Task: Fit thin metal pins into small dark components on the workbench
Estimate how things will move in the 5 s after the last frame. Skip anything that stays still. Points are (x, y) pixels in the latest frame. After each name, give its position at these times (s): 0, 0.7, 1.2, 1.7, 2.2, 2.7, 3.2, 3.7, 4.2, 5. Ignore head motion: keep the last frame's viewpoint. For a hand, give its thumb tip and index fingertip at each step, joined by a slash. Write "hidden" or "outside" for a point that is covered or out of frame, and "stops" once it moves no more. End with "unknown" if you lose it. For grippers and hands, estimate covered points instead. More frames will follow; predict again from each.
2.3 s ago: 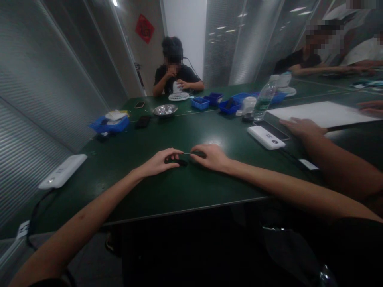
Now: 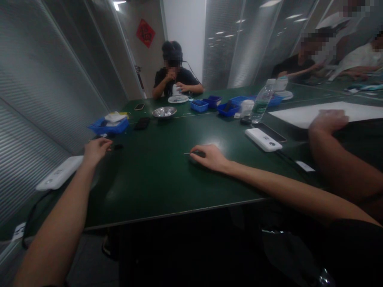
small dark component: (119, 147) (120, 147) (120, 146) (120, 146) (120, 146) (120, 146) (121, 146) (125, 146) (181, 162) (183, 164)
thin metal pin: (187, 153) (187, 154) (187, 153) (187, 154) (187, 154) (187, 155) (187, 155) (186, 155) (187, 159) (186, 161)
left hand: (111, 144)/(111, 143) (116, 147)/(115, 144) (119, 148)/(115, 145) unknown
right hand: (192, 156)/(191, 154) (192, 156)/(191, 154) (193, 156)/(191, 154) (192, 156)/(191, 154) (193, 156)/(191, 154) (193, 157)/(191, 155) (192, 157)/(191, 155) (192, 158)/(190, 155) (192, 162)/(189, 159) (191, 165)/(187, 162)

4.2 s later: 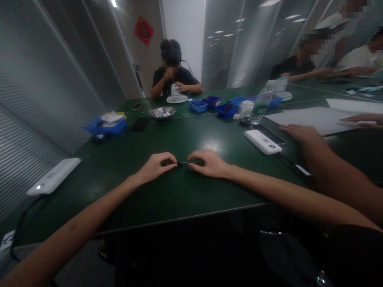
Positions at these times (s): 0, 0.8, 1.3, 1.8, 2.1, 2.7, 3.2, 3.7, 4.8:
small dark component: (180, 165) (182, 168) (176, 171) (115, 149) stops
left hand: (176, 166)/(177, 164) (179, 171)/(182, 168) (171, 168)/(176, 168) (112, 152)/(112, 148) (106, 153)/(104, 152) (103, 149)/(102, 147) (102, 147)/(99, 145) (113, 149)/(111, 147) (115, 148)/(113, 148)

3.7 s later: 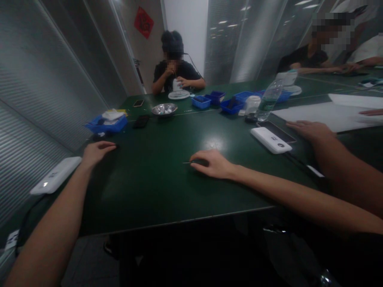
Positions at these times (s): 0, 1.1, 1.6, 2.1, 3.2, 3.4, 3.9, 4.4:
small dark component: (117, 147) (117, 148) (116, 147) hidden (179, 168) (180, 168) (182, 169) (162, 159)

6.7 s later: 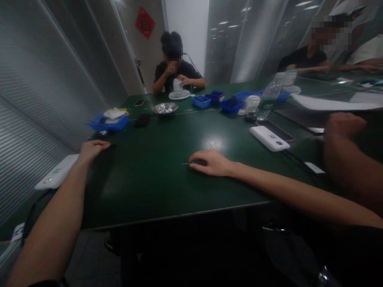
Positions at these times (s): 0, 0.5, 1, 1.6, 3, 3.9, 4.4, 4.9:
small dark component: hidden (112, 146) (131, 147) (180, 163) (184, 165) (185, 164) (139, 143) (112, 144)
thin metal pin: (186, 163) (185, 163) (186, 163) (186, 161) (187, 163) (191, 154) (194, 151) (194, 152)
right hand: (193, 167)/(190, 163) (193, 167)/(190, 163) (192, 167)/(190, 162) (193, 165)/(190, 161) (192, 167)/(190, 164) (197, 152)/(199, 152) stops

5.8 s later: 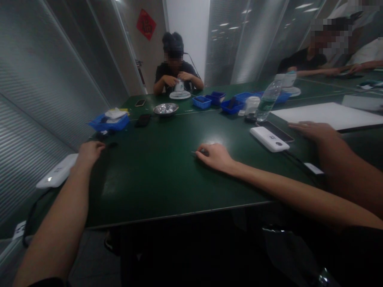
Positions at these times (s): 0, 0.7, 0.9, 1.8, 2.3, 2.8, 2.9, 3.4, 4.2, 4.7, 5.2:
small dark component: (112, 145) (113, 143) (113, 144) (114, 144) (115, 145) (170, 152) (183, 160) (183, 160) (185, 162) (183, 160) (139, 142)
thin metal pin: (194, 151) (194, 152) (194, 152) (194, 152) (194, 152) (191, 154) (190, 156) (191, 158) (188, 160) (192, 152) (193, 150)
left hand: (105, 148)/(105, 147) (111, 143)/(110, 141) unknown
right hand: (198, 153)/(199, 152) (197, 154)/(199, 153) (197, 153)/(199, 153) (197, 154)/(199, 153) (197, 154)/(199, 153) (196, 156)/(196, 155) (195, 158)/(195, 156) (197, 160)/(196, 159) (191, 165)/(189, 162) (196, 154)/(196, 153) (198, 153)/(198, 153)

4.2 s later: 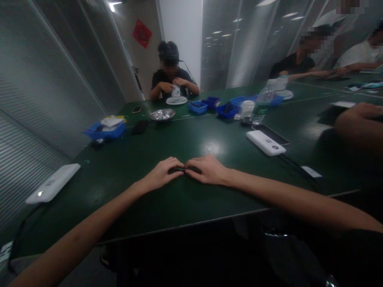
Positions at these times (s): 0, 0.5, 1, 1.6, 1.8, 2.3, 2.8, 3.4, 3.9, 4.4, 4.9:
small dark component: (182, 170) (180, 167) (135, 150) (109, 153) stops
thin metal pin: (185, 167) (189, 159) (190, 157) (190, 158) stops
left hand: (182, 173)/(186, 170) (179, 171)/(184, 162) (134, 153)/(134, 150) (106, 150)/(103, 154) (101, 154)/(101, 155) (107, 151)/(107, 149) (109, 151)/(108, 149) stops
right hand: (189, 173)/(186, 170) (193, 161)/(194, 160) stops

